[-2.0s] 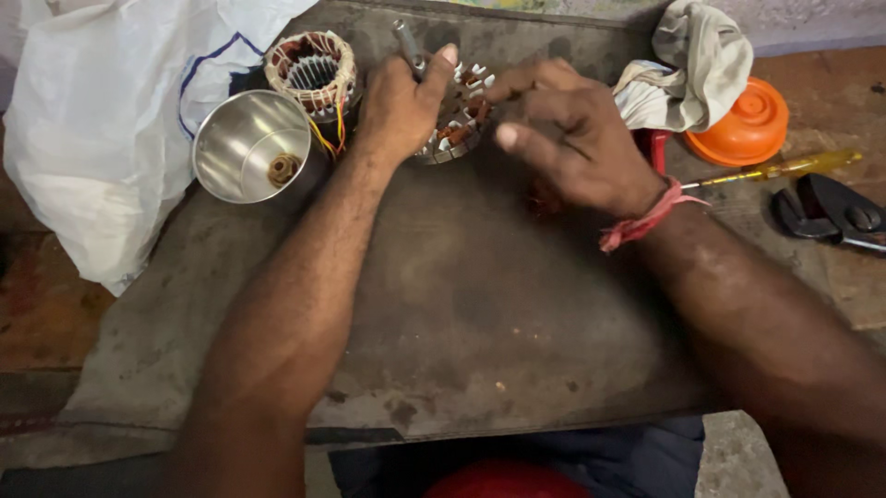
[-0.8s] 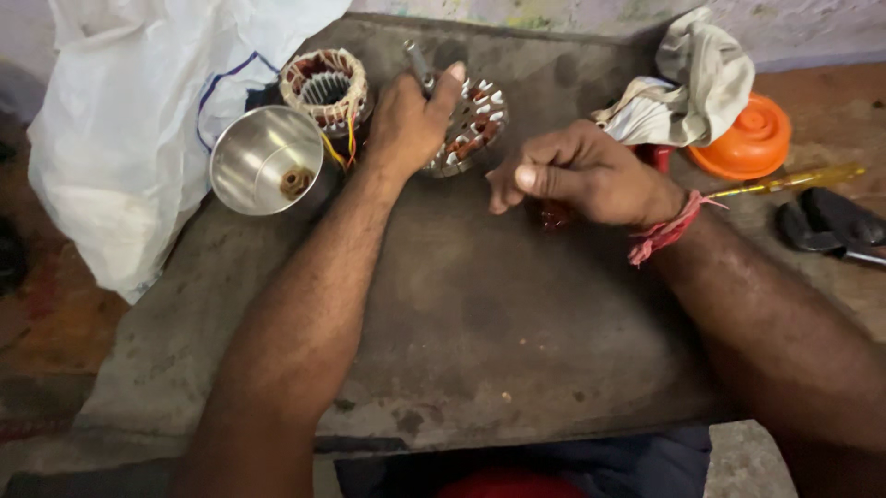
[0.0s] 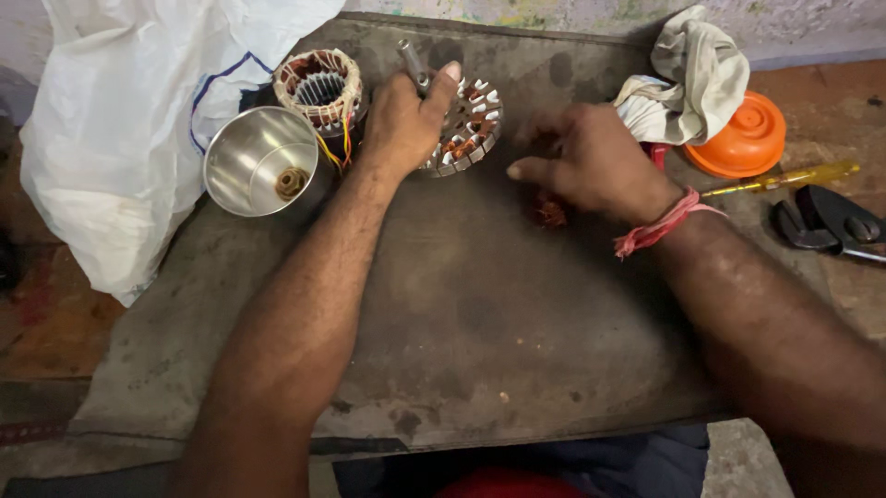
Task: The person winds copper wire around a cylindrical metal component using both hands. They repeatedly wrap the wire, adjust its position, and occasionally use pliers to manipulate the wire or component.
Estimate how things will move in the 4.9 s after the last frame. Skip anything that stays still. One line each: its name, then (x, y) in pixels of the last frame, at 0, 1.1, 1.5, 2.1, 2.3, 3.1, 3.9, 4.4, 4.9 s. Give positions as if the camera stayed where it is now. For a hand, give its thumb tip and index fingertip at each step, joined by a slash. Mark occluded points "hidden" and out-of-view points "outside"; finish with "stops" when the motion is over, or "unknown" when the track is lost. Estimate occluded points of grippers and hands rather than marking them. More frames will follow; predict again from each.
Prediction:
left hand: (452, 70)/(438, 109) (454, 69)/(439, 108) (452, 70)/(441, 108) (452, 69)/(434, 102) (453, 72)/(436, 111) (452, 70)/(438, 106) (455, 69)/(442, 105) (452, 72)/(435, 105) (474, 54)/outside
right hand: (514, 169)/(524, 143) (526, 186)/(529, 181) (556, 143)/(577, 136) (624, 51)/(546, 86) (553, 101)/(514, 148) (552, 97)/(533, 95) (530, 127)/(545, 120) (512, 154)/(515, 178) (523, 150)/(534, 117)

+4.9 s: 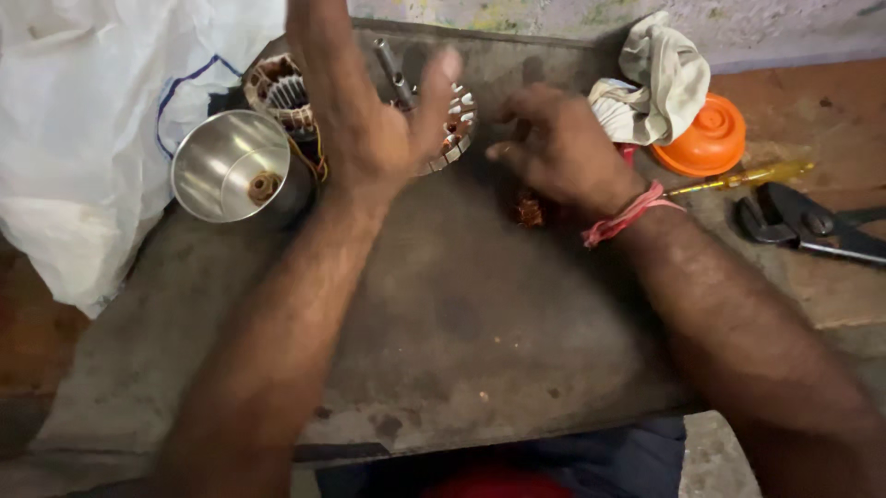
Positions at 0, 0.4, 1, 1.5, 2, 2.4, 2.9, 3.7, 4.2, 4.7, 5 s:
left hand: (440, 57)/outside (418, 69)/outside (426, 87)/(406, 6) (428, 88)/(407, 9) (424, 88)/(407, 12) (421, 87)/(406, 12) (424, 85)/(409, 6) (422, 88)/(406, 9) (424, 88)/(409, 9) (504, 141)/(493, 98) (540, 237)/(556, 191)
right hand: (493, 151)/(503, 118) (485, 125)/(492, 116) (494, 170)/(512, 164) (498, 157)/(508, 155) (528, 153)/(536, 155) (547, 123)/(544, 144) (488, 164)/(492, 129) (541, 78)/(537, 98) (509, 131)/(515, 134) (562, 72)/(564, 74) (588, 52)/(571, 45)

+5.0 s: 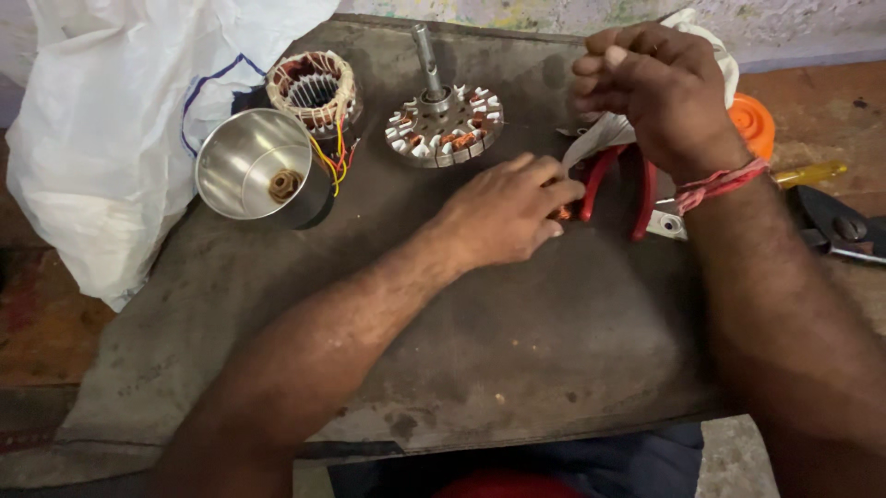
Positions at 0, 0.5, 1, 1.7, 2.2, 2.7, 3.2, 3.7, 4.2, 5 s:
ball of copper wire: (559, 209) (521, 113) (545, 114) (493, 95) (519, 104) (515, 112) (433, 50) (523, 143) (505, 80) (506, 84)
left hand: (560, 238)/(578, 192) (548, 141)/(515, 68) (564, 164)/(537, 73) (510, 104)/(474, 49) (529, 127)/(504, 59) (530, 146)/(517, 82) (465, 69)/(427, 16) (526, 165)/(536, 125) (511, 111)/(492, 49) (501, 100)/(493, 61)
right hand: (615, 51)/(597, 44) (620, 83)/(547, 67) (593, 116)/(523, 77) (585, 87)/(615, 2) (525, 139)/(519, 89) (542, 131)/(533, 124) (568, 79)/(549, 98) (601, 85)/(575, 106) (514, 149)/(515, 133) (519, 149)/(513, 131)

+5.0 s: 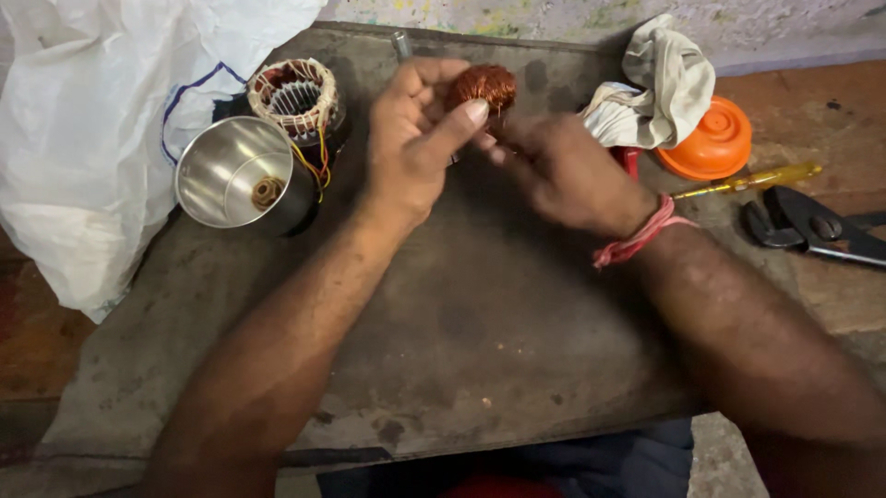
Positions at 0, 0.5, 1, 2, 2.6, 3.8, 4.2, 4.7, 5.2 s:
ball of copper wire: (483, 91) (529, 149) (521, 152) (482, 148) (504, 112) (503, 223) stops
left hand: (480, 108)/(471, 69) (504, 162)/(510, 114) (496, 163)/(503, 117) (485, 160)/(486, 125) (492, 138)/(483, 96) (438, 99)/(419, 90) (438, 101)/(419, 95) (438, 101)/(416, 97) (435, 103)/(416, 105)
right hand: (500, 156)/(494, 137) (524, 113)/(528, 121) (530, 107)/(534, 125) (517, 135)/(528, 140) (511, 150)/(504, 93) (487, 171)/(496, 141) (480, 167)/(474, 157) (497, 168)/(481, 164) (529, 138)/(513, 137)

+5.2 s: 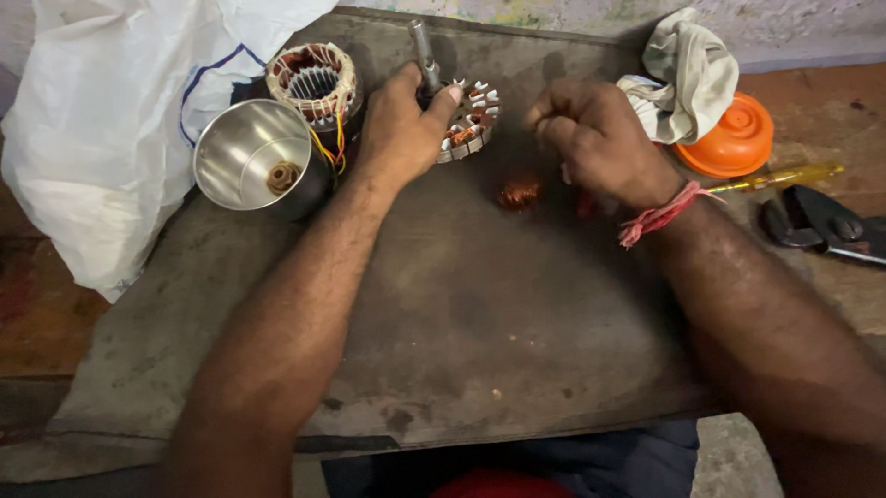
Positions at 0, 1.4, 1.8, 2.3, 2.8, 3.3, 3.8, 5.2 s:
right hand: (549, 129)/(533, 129) (516, 159)/(520, 144) (546, 145)/(548, 148) (530, 149)/(545, 117) (513, 148)/(492, 160) (524, 136)/(518, 101) (530, 179)/(536, 178) (544, 115)/(523, 133)

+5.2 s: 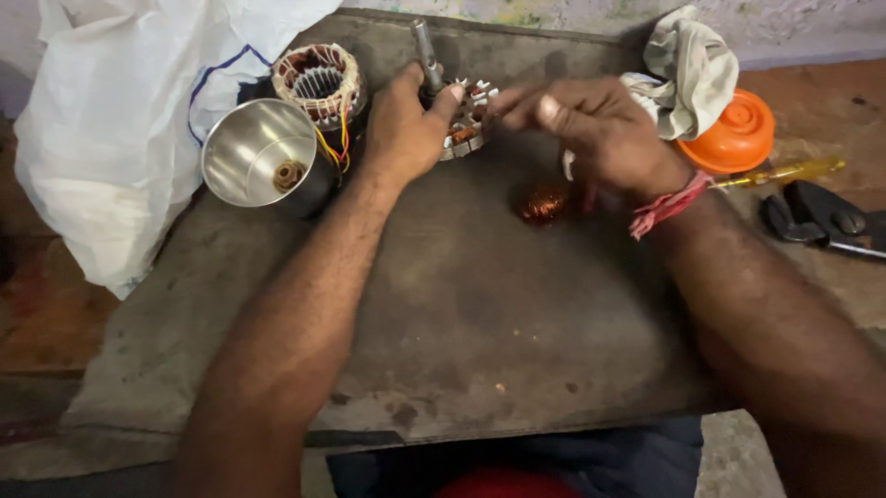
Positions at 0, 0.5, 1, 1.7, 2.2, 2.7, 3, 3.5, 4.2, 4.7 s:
right hand: (547, 110)/(526, 129) (540, 107)/(518, 142) (537, 143)/(550, 123) (545, 115)/(575, 119) (552, 120)/(549, 154) (507, 164)/(510, 140) (504, 168)/(503, 161) (539, 140)/(526, 156) (509, 164)/(506, 151) (583, 126)/(569, 123)

